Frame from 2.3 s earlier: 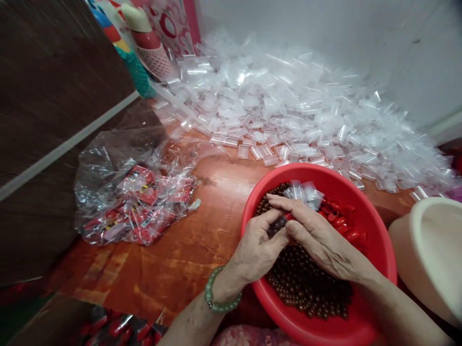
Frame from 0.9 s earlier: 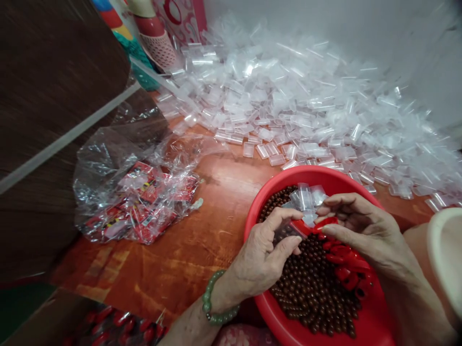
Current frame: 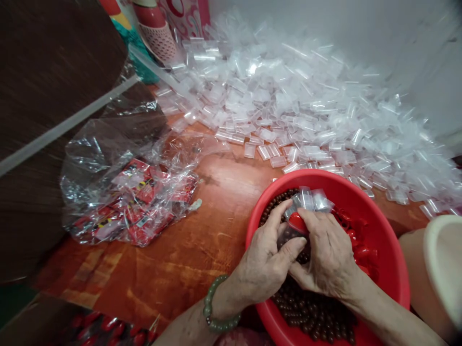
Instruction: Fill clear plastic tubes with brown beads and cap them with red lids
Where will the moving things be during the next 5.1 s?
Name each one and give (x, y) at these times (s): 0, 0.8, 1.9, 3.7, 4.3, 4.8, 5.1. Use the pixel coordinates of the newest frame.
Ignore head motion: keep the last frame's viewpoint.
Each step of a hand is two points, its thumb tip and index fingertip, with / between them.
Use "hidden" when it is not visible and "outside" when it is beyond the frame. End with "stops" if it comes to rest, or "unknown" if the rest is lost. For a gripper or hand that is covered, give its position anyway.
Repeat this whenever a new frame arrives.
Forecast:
clear plastic bead tube: (290, 235) hidden hidden (188, 234) stops
red plastic lid: (298, 223) hidden hidden (176, 227) stops
clear plastic bead tube: hidden hidden (238, 157) (287, 253) (308, 242) (304, 246) (303, 245)
left hand: (303, 240)/(298, 200) (203, 224)/(208, 211) (246, 163)/(246, 157) (294, 224)/(299, 202) (316, 258)/(320, 228) (316, 262)/(321, 245) (316, 259)/(318, 235)
right hand: (289, 247)/(294, 208) (294, 242)/(285, 222) (320, 222)/(317, 217) (292, 267)/(284, 258) (316, 257)/(304, 234) (318, 259)/(317, 254) (327, 256)/(334, 255)

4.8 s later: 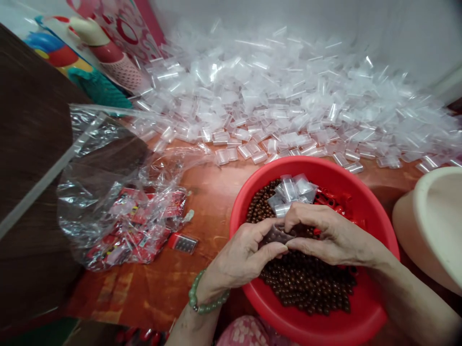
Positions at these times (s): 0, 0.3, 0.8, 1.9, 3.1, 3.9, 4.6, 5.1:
clear plastic bead tube: (278, 234) (278, 233) (272, 223) (274, 235) (277, 231) (283, 232) (284, 234) (279, 232)
red plastic lid: hidden hidden hidden hidden (310, 220) (310, 204) (286, 225) (281, 221)
left hand: (289, 247)/(297, 230) (288, 244)/(293, 220) (286, 247)/(282, 206) (283, 243)/(291, 238) (288, 237)/(291, 224) (289, 241)/(296, 233) (287, 242)/(293, 244) (285, 238)/(281, 247)
right hand: (290, 243)/(288, 239) (295, 239)/(302, 237) (321, 260)/(308, 249) (342, 243)/(337, 244) (314, 219)/(302, 211) (309, 215)/(303, 188) (297, 232)/(276, 217) (279, 245)/(275, 204)

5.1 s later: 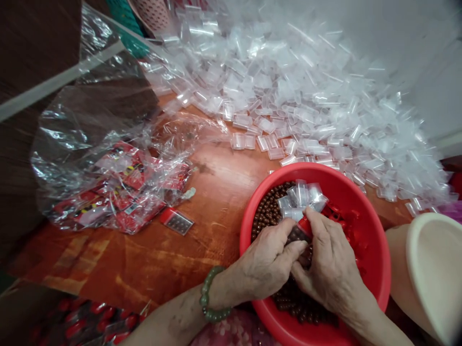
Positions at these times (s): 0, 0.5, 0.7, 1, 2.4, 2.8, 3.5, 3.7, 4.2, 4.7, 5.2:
clear plastic bead tube: (297, 236) (303, 240) (302, 237) (303, 239) (299, 238) (231, 224) (186, 215) (174, 213) stops
red plastic lid: (305, 226) (311, 227) (311, 225) (310, 229) (301, 227) (239, 212) (214, 211) (207, 210) (191, 209) stops
clear plastic bead tube: hidden hidden hidden hidden hidden hidden hidden hidden hidden (299, 214) (316, 230)
left hand: (305, 244)/(300, 252) (308, 247)/(300, 255) (308, 244)/(302, 254) (305, 244)/(306, 248) (302, 240)/(303, 243) (231, 223)/(239, 215) (250, 150)/(255, 140) (251, 155)/(255, 151) (261, 154)/(263, 149) (296, 222)/(305, 208) (302, 239)/(312, 218)
right hand: (293, 249)/(309, 208) (295, 252)/(310, 210) (294, 250)/(321, 212) (302, 246)/(311, 215) (292, 250)/(296, 212) (294, 237)/(299, 207) (295, 235)/(290, 227) (298, 229)/(293, 219) (295, 214)/(291, 213) (301, 226)/(293, 216) (319, 244)/(311, 222)

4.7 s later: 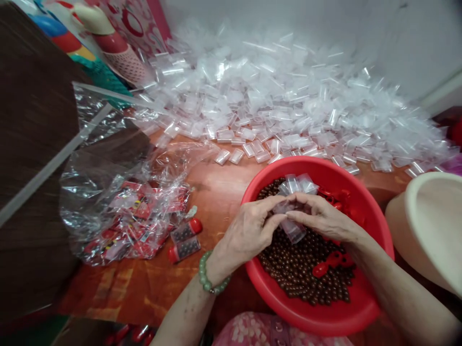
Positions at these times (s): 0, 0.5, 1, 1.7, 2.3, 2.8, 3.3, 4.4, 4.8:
clear plastic bead tube: (284, 206) (299, 216) (327, 187) (302, 220) (283, 245) (295, 238) (294, 228) (288, 216) (281, 217)
left hand: (282, 214)/(289, 199) (291, 227)/(295, 206) (288, 222)/(287, 206) (278, 208)/(274, 188) (275, 205)/(275, 182) (272, 203)/(279, 194) (282, 223)/(293, 200) (292, 229)/(298, 210) (292, 224)/(292, 212)
right hand: (286, 216)/(280, 209) (302, 228)/(294, 210) (316, 199)/(313, 184) (281, 248)/(272, 247) (287, 264)/(272, 244) (298, 253)/(281, 228) (298, 244)/(282, 216) (294, 229)/(281, 208) (312, 245)/(296, 215)

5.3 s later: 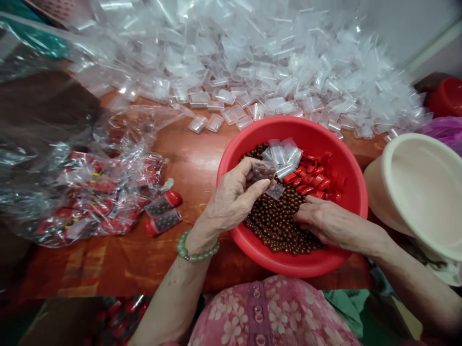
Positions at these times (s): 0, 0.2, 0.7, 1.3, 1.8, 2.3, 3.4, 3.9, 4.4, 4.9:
clear plastic bead tube: (261, 173) (263, 175) (263, 180) (272, 184) (270, 184) (267, 187) (268, 189) (202, 224) (164, 225) (134, 226)
red plastic lid: hidden (314, 193) (308, 168) (285, 166) (304, 151) (279, 174) (275, 181) (215, 212) (174, 200) (146, 215)
clear plastic bead tube: hidden hidden hidden hidden hidden hidden hidden hidden (266, 170) (262, 161)
left hand: (273, 180)/(272, 173) (278, 186)/(276, 178) (277, 187)/(282, 179) (277, 195)/(293, 183) (279, 194)/(288, 190) (276, 191)/(278, 196) (287, 192)/(288, 196) (209, 223)/(217, 215) (179, 203)/(180, 184) (245, 190)/(247, 171)
right hand: (305, 222)/(299, 231) (315, 192)/(308, 187) (314, 165)/(307, 165) (285, 170)/(283, 159) (301, 160)/(303, 145) (279, 181)/(277, 171) (265, 205)/(273, 171) (257, 234)/(245, 194) (283, 185)/(280, 186) (257, 172)/(253, 161)

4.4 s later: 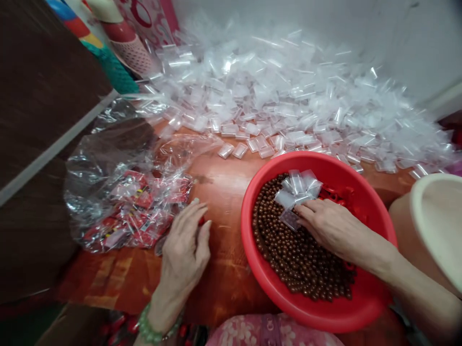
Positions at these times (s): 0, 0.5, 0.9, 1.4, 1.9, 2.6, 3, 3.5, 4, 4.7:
clear plastic bead tube: (196, 246) (164, 244) stops
red plastic lid: (201, 221) (177, 236) stops
clear plastic bead tube: (286, 199) (284, 192) (283, 204) (275, 209) (285, 236) (282, 229) (279, 224) (285, 221) (284, 213) (289, 211)
left hand: (207, 226)/(211, 209) (269, 221)/(274, 204) (282, 219)/(280, 197) (278, 212)/(276, 193) (256, 194)/(260, 180) (257, 192)/(261, 181) (264, 202)/(268, 186) (278, 230)/(274, 189) (288, 224)/(283, 192) (290, 216)/(294, 207)
right hand: (303, 217)/(300, 216) (279, 201)/(275, 191) (281, 213)/(276, 203) (284, 216)/(271, 200) (290, 245)/(289, 241) (272, 246)/(272, 236) (279, 246)/(268, 225) (284, 241)/(270, 222) (289, 228)/(269, 211) (327, 212)/(314, 212)

